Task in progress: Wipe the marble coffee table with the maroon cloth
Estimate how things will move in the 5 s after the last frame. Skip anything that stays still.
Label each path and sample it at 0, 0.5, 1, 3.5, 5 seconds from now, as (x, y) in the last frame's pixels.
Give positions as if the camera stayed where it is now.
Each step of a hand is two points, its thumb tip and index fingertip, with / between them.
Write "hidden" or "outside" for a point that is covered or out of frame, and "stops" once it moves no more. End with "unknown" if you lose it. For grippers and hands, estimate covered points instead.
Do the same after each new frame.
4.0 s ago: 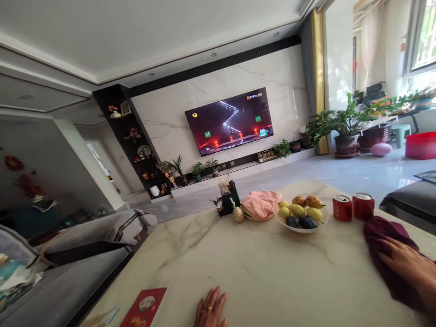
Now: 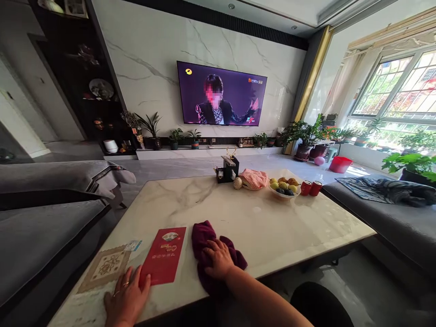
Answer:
maroon cloth: (215, 257) (233, 237) (291, 223) (282, 215) (188, 278)
left hand: (142, 274)/(138, 267) (141, 272)/(135, 268) (140, 275)/(137, 266) (139, 278)/(136, 271) (142, 306)/(140, 285)
right hand: (203, 273)/(201, 250) (226, 243)/(222, 229) (284, 222)/(283, 214) (277, 214)/(276, 208) (228, 301)/(219, 278)

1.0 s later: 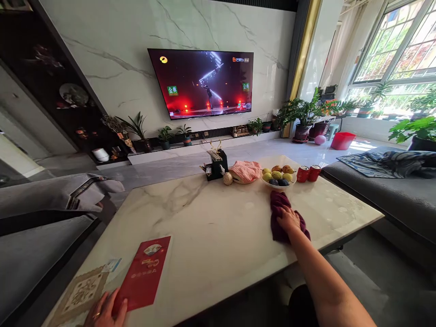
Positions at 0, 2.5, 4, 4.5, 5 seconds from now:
maroon cloth: (286, 218) (275, 210) (163, 305) (168, 294) (168, 286)
left hand: (118, 300)/(119, 288) (118, 303)/(118, 292) outside/(110, 318) (170, 307)/(160, 281) (181, 277)/(173, 262)
right hand: (279, 217)/(278, 207) (271, 209)/(270, 201) (209, 326)/(202, 297) outside unknown

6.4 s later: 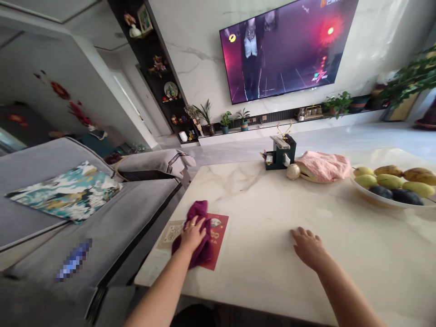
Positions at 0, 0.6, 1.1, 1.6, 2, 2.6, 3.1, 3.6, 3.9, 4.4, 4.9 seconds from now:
maroon cloth: (194, 235) (190, 265) (278, 254) (260, 209) (201, 206) (223, 240) (286, 207) (235, 183) (202, 189) (172, 230) (184, 238)
left hand: (202, 229)/(205, 219) (199, 263)/(203, 246) (298, 264)/(299, 243) (270, 210)/(274, 201) (209, 200)/(208, 195) (232, 248)/(231, 229) (293, 217)/(300, 206) (242, 184)/(241, 177) (209, 185)/(205, 182) (177, 214)/(173, 215) (191, 227)/(188, 222)
right hand: (300, 244)/(291, 233) (286, 250)/(276, 234) (283, 235)/(282, 224) (291, 234)/(288, 220) (294, 240)/(287, 225) (296, 239)/(288, 230) (304, 226)/(294, 223) (293, 239)/(284, 235) (293, 238)/(286, 233) (293, 237)/(285, 239) unknown

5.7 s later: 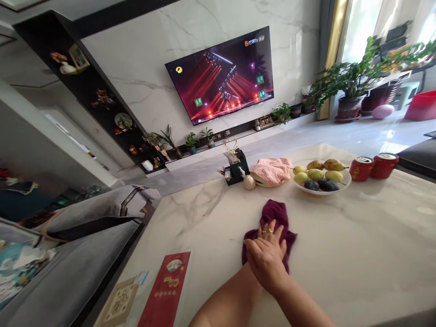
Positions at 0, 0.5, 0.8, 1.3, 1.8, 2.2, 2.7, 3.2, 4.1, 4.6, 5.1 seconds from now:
maroon cloth: (211, 261) (248, 239) (214, 248) (157, 272) (115, 311) (136, 301) (197, 293) (183, 312) outside (161, 270) (168, 307)
right hand: (252, 247)/(244, 246) (247, 248)/(240, 247) (244, 250)/(237, 250) (244, 252)/(239, 252) (246, 251)/(241, 253) (246, 254)/(242, 260) (248, 253)/(244, 259) (244, 254)/(242, 259) (248, 255)/(247, 261) (247, 255)/(246, 263) (247, 257)/(245, 265)

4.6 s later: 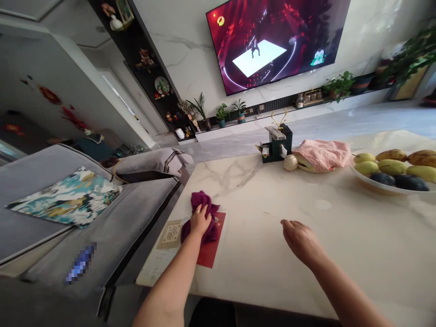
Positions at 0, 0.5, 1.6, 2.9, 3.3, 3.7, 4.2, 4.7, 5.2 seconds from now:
maroon cloth: (200, 218) (207, 246) (176, 266) (270, 261) (270, 264) (271, 261) (265, 271) (251, 267) (213, 265)
left hand: (207, 214)/(206, 206) (210, 250)/(217, 233) (181, 257)/(177, 248) (249, 248)/(244, 241) (190, 254)/(187, 240) (191, 255)/(186, 243) (191, 255)/(187, 243) (191, 254)/(187, 243) (187, 252)/(187, 242)
right hand: (287, 228)/(284, 234) (287, 229)/(283, 235) (296, 235)/(290, 240) (312, 234)/(300, 226) (256, 261)/(259, 230) (260, 260)/(258, 233) (250, 284)/(249, 253) (240, 273)/(237, 247) (197, 287)/(195, 266)

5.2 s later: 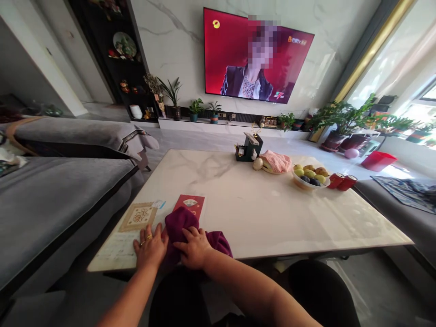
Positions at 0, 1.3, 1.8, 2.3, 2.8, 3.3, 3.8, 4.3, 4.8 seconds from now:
maroon cloth: (194, 239) (231, 243) (207, 222) (277, 208) (294, 234) (235, 235) (204, 222) (227, 185) (274, 189)
right hand: (179, 258)/(174, 243) (227, 253)/(213, 240) (204, 221)/(194, 216) (274, 204)/(268, 196) (289, 230)/(284, 219) (231, 239)/(220, 226) (199, 223)/(188, 219) (225, 185)/(219, 182) (270, 185)/(267, 181)

